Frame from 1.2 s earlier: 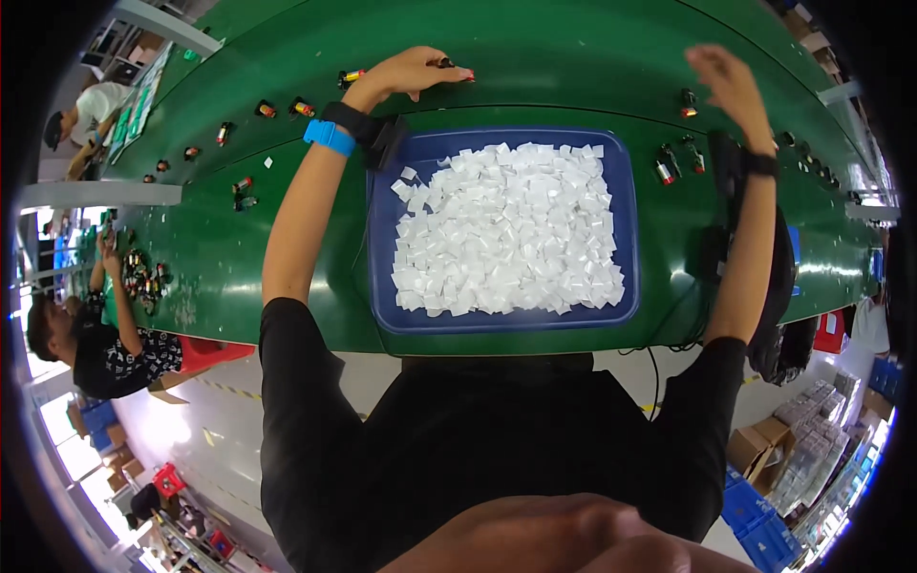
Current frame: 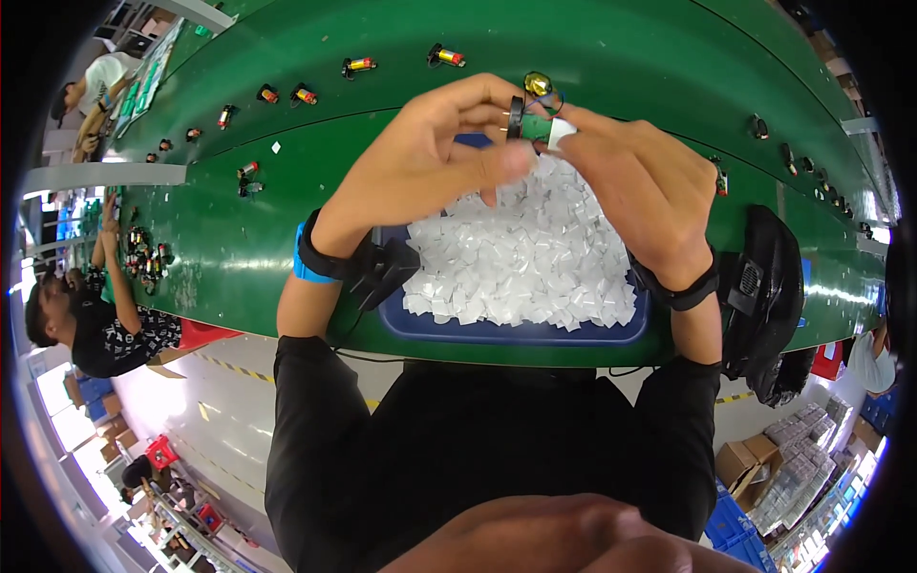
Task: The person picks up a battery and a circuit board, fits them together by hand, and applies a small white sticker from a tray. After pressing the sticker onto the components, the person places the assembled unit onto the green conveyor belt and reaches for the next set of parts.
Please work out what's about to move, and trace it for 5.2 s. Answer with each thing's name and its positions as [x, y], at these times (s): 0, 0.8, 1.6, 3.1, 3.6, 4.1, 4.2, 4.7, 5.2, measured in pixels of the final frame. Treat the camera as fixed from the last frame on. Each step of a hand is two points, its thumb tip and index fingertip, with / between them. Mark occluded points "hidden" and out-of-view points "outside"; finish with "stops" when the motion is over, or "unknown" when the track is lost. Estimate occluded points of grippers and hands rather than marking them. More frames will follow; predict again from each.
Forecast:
battery and circuit board assembly: [536, 117] [539, 130] [545, 161] [537, 145] [552, 122] [547, 113] [542, 93] [551, 102] [556, 107]
left hand: [540, 158]/[542, 123] [519, 133]/[514, 127] [524, 131]/[531, 128] [550, 167]/[557, 127] [540, 147]/[546, 90] [542, 130]/[551, 108] [525, 96]/[546, 92] [530, 101]/[554, 107] [532, 107]/[550, 125]
right hand: [583, 152]/[582, 143] [563, 138]/[556, 98] [576, 164]/[580, 139] [573, 159]/[578, 140] [570, 149]/[567, 116] [565, 143]/[562, 124] [560, 143]/[562, 123] [557, 151]/[567, 130] [552, 144]/[558, 132]

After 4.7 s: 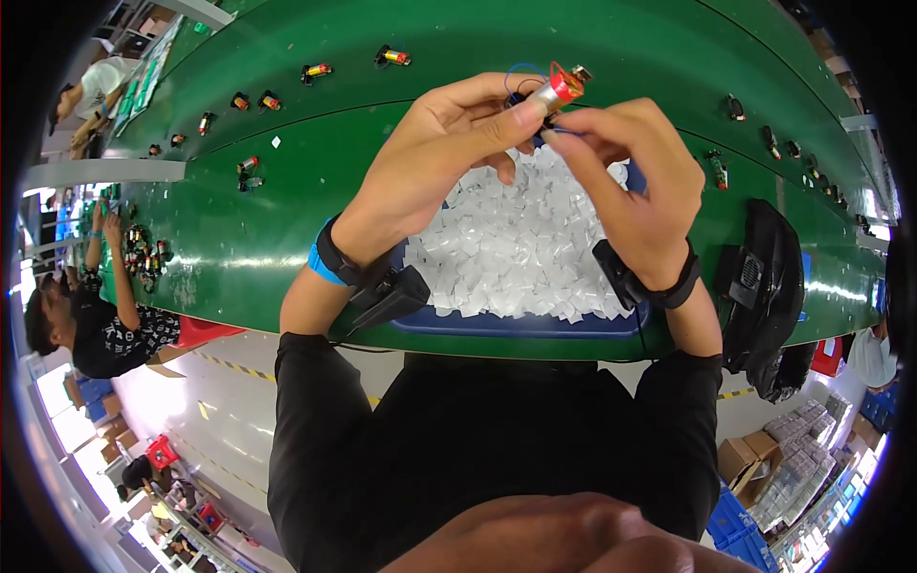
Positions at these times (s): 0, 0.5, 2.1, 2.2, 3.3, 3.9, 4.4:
battery and circuit board assembly: [553, 93] [559, 98] hidden hidden [435, 47] stops
battery and circuit board assembly: [735, 109] [735, 109] [565, 66] [559, 70] [555, 111] [535, 109] [537, 96]
left hand: [533, 92]/[555, 99] [534, 98]/[551, 117] [523, 70]/[516, 45] [526, 81]/[520, 57] [528, 125]/[557, 87] [515, 109]/[513, 103] [524, 123]/[511, 102]
right hand: [559, 143]/[569, 121] [554, 135]/[560, 123] [591, 41]/[538, 30] [579, 53]/[530, 37] [579, 115]/[591, 70] [568, 138]/[575, 108] [568, 123]/[579, 110]

